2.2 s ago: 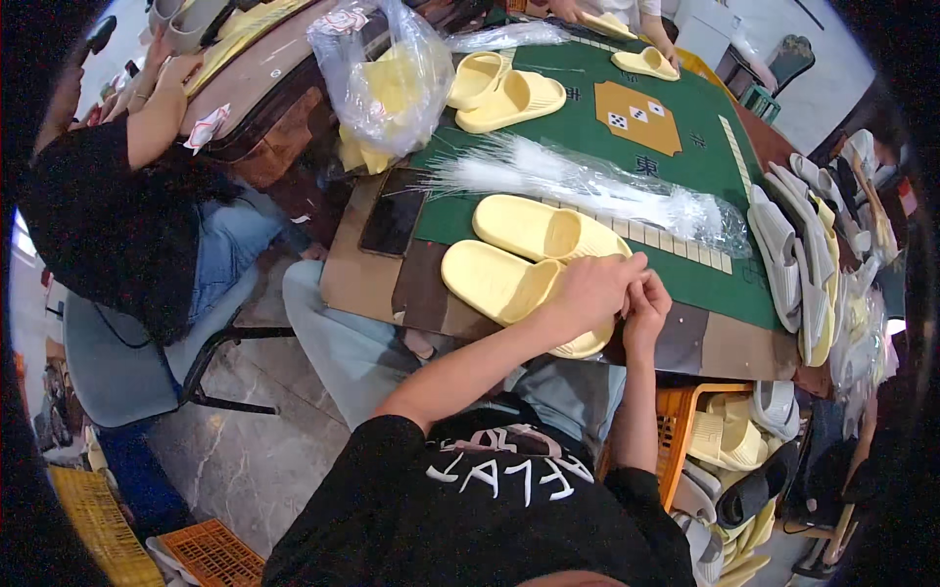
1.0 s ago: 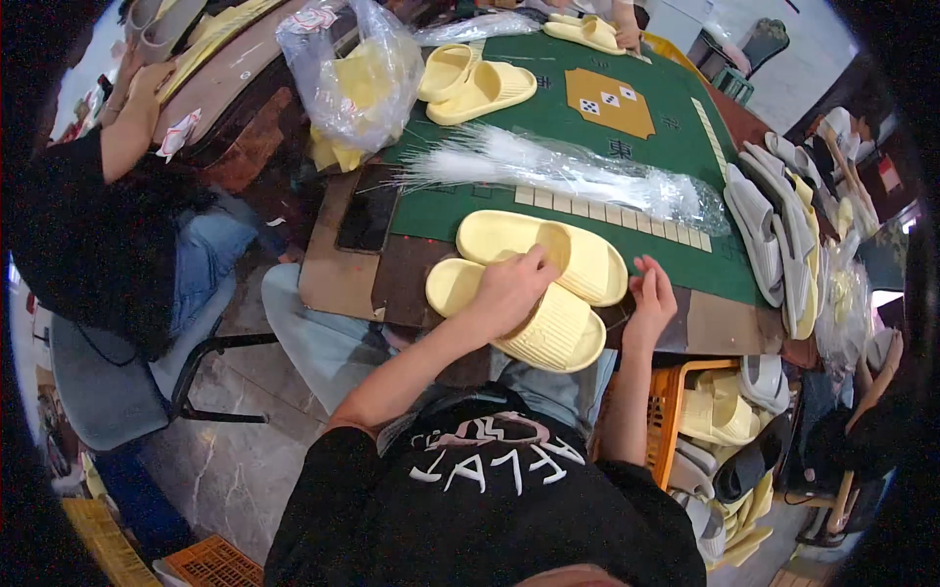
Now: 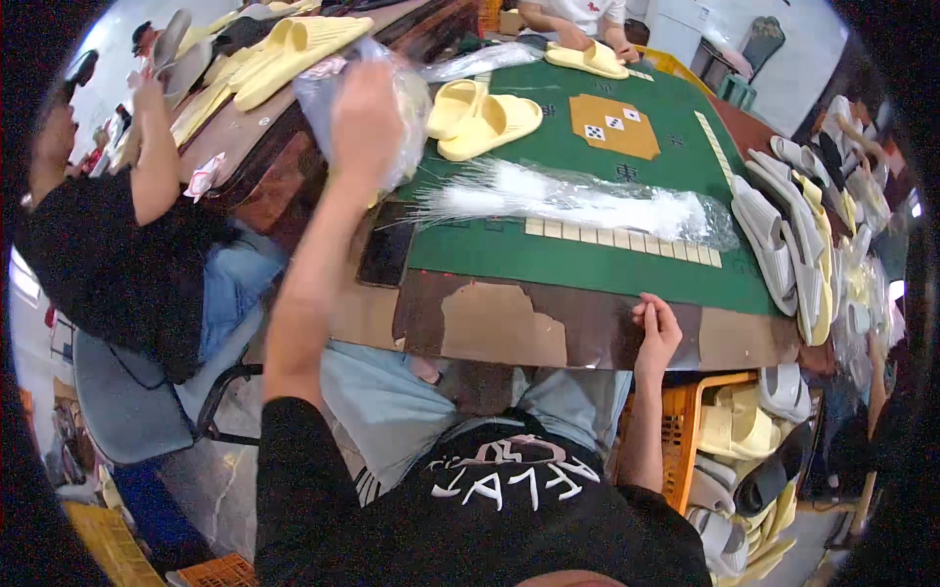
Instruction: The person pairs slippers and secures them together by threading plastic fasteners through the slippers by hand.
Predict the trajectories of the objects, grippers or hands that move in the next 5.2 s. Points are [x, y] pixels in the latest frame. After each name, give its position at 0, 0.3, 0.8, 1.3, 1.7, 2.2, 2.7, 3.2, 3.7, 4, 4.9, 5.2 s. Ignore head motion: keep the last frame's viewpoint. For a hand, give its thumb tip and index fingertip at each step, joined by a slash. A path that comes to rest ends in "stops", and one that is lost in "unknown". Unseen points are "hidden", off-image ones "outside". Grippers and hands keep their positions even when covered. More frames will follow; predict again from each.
light grey slipper: [783, 392] [783, 392] [783, 392] [781, 387] [787, 396] [698, 302] [616, 306] [630, 299] [546, 277] [537, 263] stops
light grey slipper: hidden hidden hidden hidden hidden [635, 231] [521, 279] [488, 309] [501, 341] [512, 328] stops
thin plastic fastener: hidden hidden hidden hidden hidden hidden hidden hidden hidden hidden [452, 164] [425, 164]
left hand: [382, 92]/[387, 72] [542, 277]/[551, 263] [547, 284]/[556, 275] [542, 285]/[553, 274] [542, 287]/[553, 276] [549, 298]/[564, 285] [550, 343]/[568, 319] [520, 371]/[519, 345] [533, 319]/[513, 320] [540, 289]/[529, 297] [441, 148]/[443, 149] [408, 142]/[409, 138]
right hand: [649, 302]/[643, 294] [651, 306]/[645, 297] [753, 405]/[766, 405] [772, 369]/[755, 365] [765, 385]/[766, 377] [737, 352]/[739, 336] [690, 303]/[676, 296] [723, 293]/[712, 284] [631, 291]/[631, 281] [625, 279]/[628, 265] [626, 291]/[626, 282] unknown

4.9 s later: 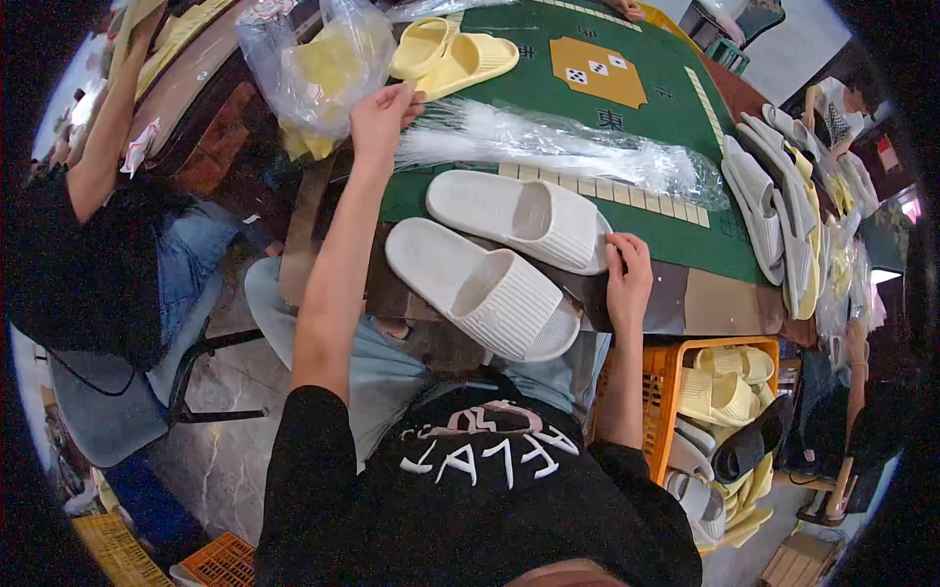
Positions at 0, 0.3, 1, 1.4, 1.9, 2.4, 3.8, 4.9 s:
light grey slipper: [521, 219] [521, 219] [521, 219] [521, 219] [521, 219] [521, 219] [505, 225] [490, 223]
thin plastic fastener: [421, 106] [390, 106] [399, 249] [479, 299] [578, 311] [594, 316] [575, 252] [591, 246]
left hand: [409, 88]/[411, 89] [370, 82]/[372, 77] [379, 244]/[388, 243] [474, 297]/[480, 298] [436, 286]/[439, 287] [345, 236]/[362, 238] [545, 238]/[546, 224] [527, 213]/[537, 203]

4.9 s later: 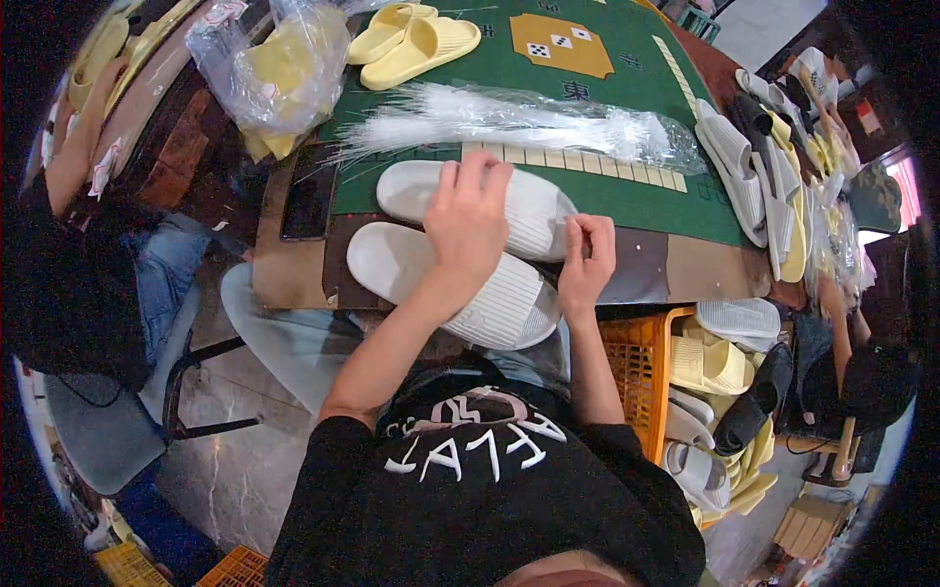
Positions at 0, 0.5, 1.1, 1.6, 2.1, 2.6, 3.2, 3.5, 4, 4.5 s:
left hand: [494, 189]/[504, 179] [559, 210]/[553, 210] [554, 206]/[547, 221] [554, 210]/[544, 212] [557, 213]/[545, 212] [554, 211]/[544, 209] [554, 209]/[541, 212] [548, 211]/[539, 212] [552, 212]/[538, 214] [553, 220]/[542, 214]
right hand: [572, 222]/[573, 222] [566, 227]/[564, 217] [556, 232]/[558, 231] [556, 229]/[558, 228] [561, 227]/[562, 231] [556, 227]/[554, 227] stops

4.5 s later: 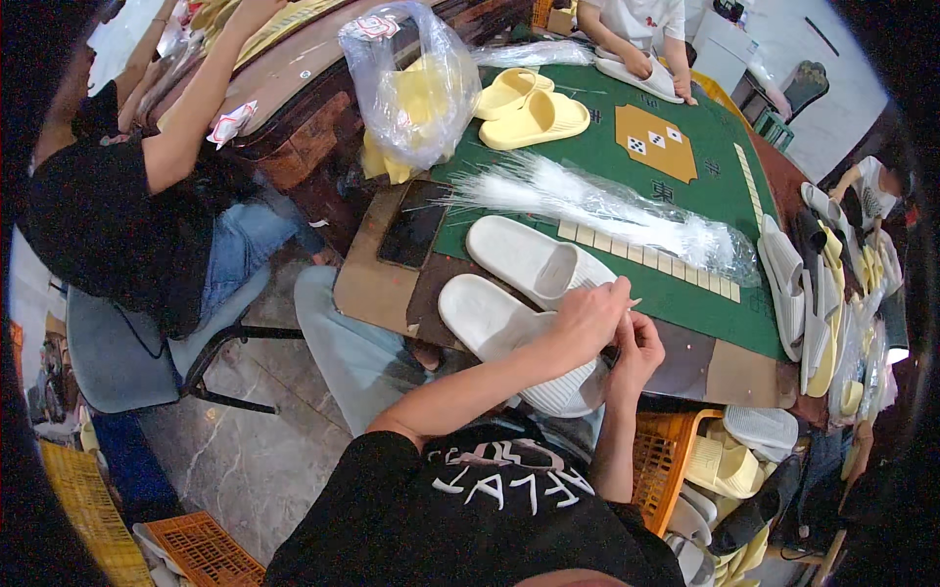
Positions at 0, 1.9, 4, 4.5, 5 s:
light grey slipper: [543, 267] outside hidden hidden hidden
light grey slipper: [521, 343] [261, 19] hidden hidden hidden
yellow slipper: hidden [723, 455] [805, 460] [649, 310] [615, 313]
yellow slipper: hidden hidden [820, 384] [567, 317] [512, 312]
left hand: [625, 306]/[616, 299] outside [566, 294]/[571, 290] [582, 348]/[605, 320] [567, 326]/[563, 317]
right hand: [624, 317]/[619, 319] [669, 330]/[658, 321] [795, 511]/[795, 502] [702, 321]/[696, 313] [674, 315]/[692, 292]

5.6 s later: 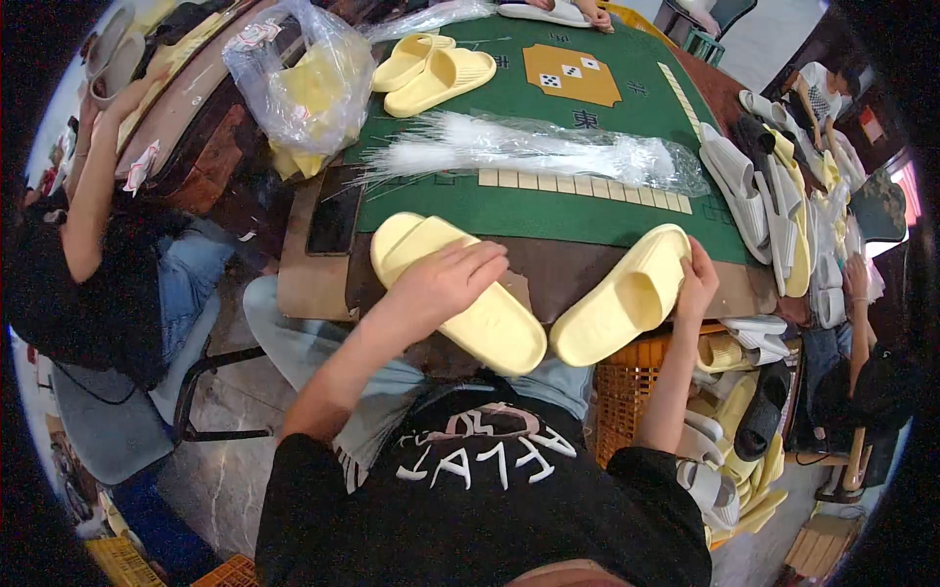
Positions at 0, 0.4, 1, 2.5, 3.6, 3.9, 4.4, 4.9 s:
yellow slipper: [623, 296] [553, 290] [503, 277] [510, 275] [493, 283] stops
yellow slipper: [458, 293] [446, 275] [481, 211] [473, 212] stops
thin plastic fastener: hidden hidden hidden [200, 220] [505, 277] [572, 263] [587, 255] [555, 213]
left hand: [472, 284]/[499, 258] [463, 233]/[480, 212] [471, 195]/[475, 178] [185, 232]/[193, 219] [513, 287]/[517, 275] [499, 278]/[509, 266] [310, 224]/[319, 203] [424, 192]/[424, 187]
right hand: [683, 257]/[688, 237] [623, 252]/[626, 228] [586, 264]/[597, 238] [598, 260]/[591, 239] [563, 280]/[561, 270] [579, 269]/[581, 267] [621, 224]/[619, 226] [563, 201]/[564, 205]

